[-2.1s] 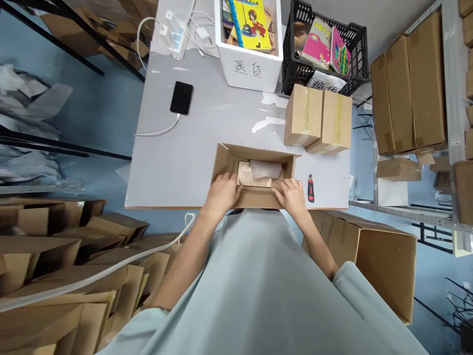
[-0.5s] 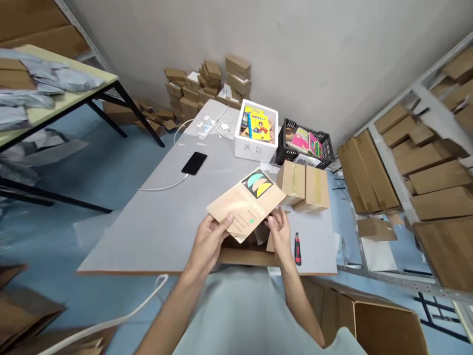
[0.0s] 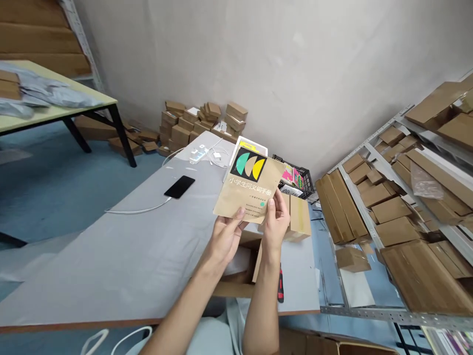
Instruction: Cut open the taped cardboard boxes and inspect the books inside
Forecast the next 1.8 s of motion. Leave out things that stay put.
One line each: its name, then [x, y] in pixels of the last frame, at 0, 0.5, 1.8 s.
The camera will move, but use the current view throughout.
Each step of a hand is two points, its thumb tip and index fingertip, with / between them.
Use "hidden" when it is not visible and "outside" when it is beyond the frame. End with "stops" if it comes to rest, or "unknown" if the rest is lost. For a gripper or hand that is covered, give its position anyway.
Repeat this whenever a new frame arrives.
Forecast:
tan book with green and yellow cover design: [249, 185] [224, 188] [259, 207]
left hand: [247, 209]/[240, 193] [222, 215]/[218, 197] [245, 219]/[243, 223]
right hand: [271, 198]/[272, 186] [247, 201]/[254, 189] [273, 212]/[272, 203]

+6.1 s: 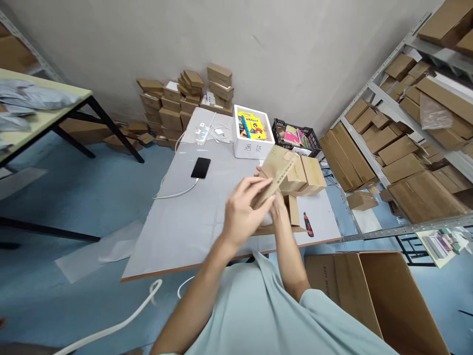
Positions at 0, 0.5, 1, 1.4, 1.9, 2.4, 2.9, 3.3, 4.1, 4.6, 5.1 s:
open cardboard box with packing sheet: [285, 217] [285, 217] [285, 217] [285, 217] [285, 217] [285, 217] [306, 190] outside hidden hidden hidden
tan book with green and yellow cover design: [275, 174] [251, 193] [265, 182] [257, 206] [256, 164] [253, 120] stops
left hand: [267, 194]/[272, 181] [233, 185]/[232, 189] [254, 174]/[253, 176] [253, 200]/[251, 194] [258, 161]/[254, 157] [240, 177]/[237, 185] [240, 214]/[239, 224] [179, 306]/[193, 296] unknown
right hand: [265, 176]/[256, 180] [277, 193]/[275, 186] [281, 183]/[270, 190] [271, 218]/[269, 202] [274, 169]/[274, 162] [304, 187]/[301, 191] [291, 206]/[287, 210] [259, 231]/[253, 230] outside outside unknown

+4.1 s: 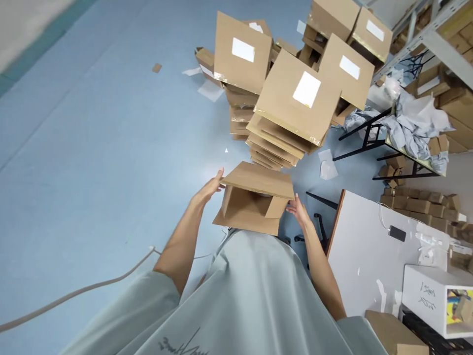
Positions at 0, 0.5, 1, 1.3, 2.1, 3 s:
open cardboard box with packing sheet: [255, 197] [199, 170] [209, 142] [209, 142] hidden hidden
left hand: [228, 167]/[232, 182] [176, 164]/[178, 165] [171, 158]/[172, 154] [231, 183]/[230, 182] [371, 305]/[367, 299] outside
right hand: [294, 193]/[286, 201] [245, 169]/[242, 175] unknown

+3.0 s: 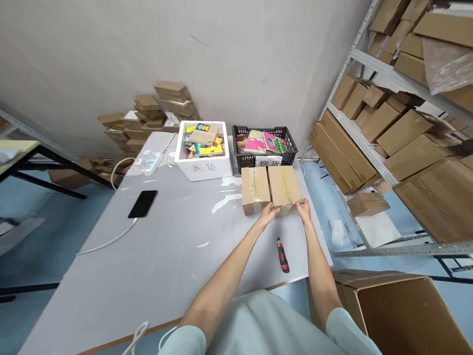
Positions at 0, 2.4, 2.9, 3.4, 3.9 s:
long taped cardboard box with white labels: [284, 187] [199, 260] [209, 261] [202, 252] [196, 259]
left hand: [285, 207]/[278, 198] [125, 289]/[152, 277] [148, 295]/[166, 290] [120, 290]/[154, 276] [113, 283]/[152, 271]
right hand: [296, 199]/[300, 197] [229, 265]/[234, 256] [249, 264]/[249, 263] [248, 256]/[247, 252] [243, 253]/[242, 248]

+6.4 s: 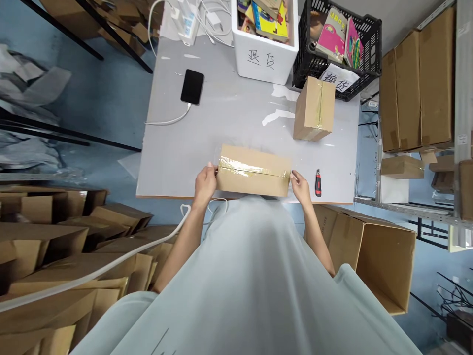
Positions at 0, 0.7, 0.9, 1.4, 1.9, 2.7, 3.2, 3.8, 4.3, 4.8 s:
long taped cardboard box with white labels: [254, 171] [283, 173] [276, 170] [253, 164] [284, 167] [252, 167] [269, 169] [260, 164] [270, 164] [292, 169]
left hand: [211, 161]/[223, 169] [242, 164]/[247, 170] [253, 167]/[255, 168] [212, 169]/[214, 160] [246, 165]/[250, 167] [222, 170]/[221, 164] unknown
right hand: [290, 172]/[288, 170] [310, 175]/[309, 170] [302, 173]/[302, 165] [279, 169]/[276, 161] [319, 173]/[320, 166] [283, 173]/[282, 171] [307, 173]/[308, 173] [284, 172]/[280, 165] [294, 169]/[287, 168] [325, 178]/[322, 171]

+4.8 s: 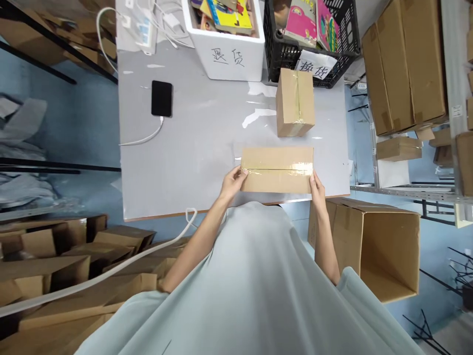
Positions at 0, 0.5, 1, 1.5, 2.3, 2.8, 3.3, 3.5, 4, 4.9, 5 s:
long taped cardboard box with white labels: [277, 170] [259, 174] [256, 172] [256, 172] [259, 170] [259, 169] [258, 170] [258, 170] [257, 170] [241, 170] [248, 164]
smaller taped cardboard box: [295, 103] [295, 103] [299, 103] [317, 105] [316, 97] stops
red and black utility knife: [310, 177] [310, 177] [310, 177] [310, 177] [305, 164] [242, 175] [245, 173] [256, 173] [319, 172] [288, 181] [295, 177]
left hand: [249, 168]/[247, 166] [238, 166]/[222, 157] [300, 125]/[292, 121] [319, 128]/[310, 118] [238, 184]/[232, 159] [238, 186]/[238, 164] [238, 186]/[238, 165] [236, 186]/[237, 165] [238, 182]/[232, 163] [215, 172]/[199, 165] [218, 170]/[204, 164]
right hand: [311, 176]/[310, 167] [296, 166]/[293, 162] [309, 115]/[305, 117] [320, 136]/[323, 136] [299, 157]/[299, 158] [234, 176]/[244, 175] [237, 173]/[242, 171] [242, 173]/[246, 174] [303, 172]/[305, 173] [290, 169]/[281, 172] [296, 166]/[288, 168]

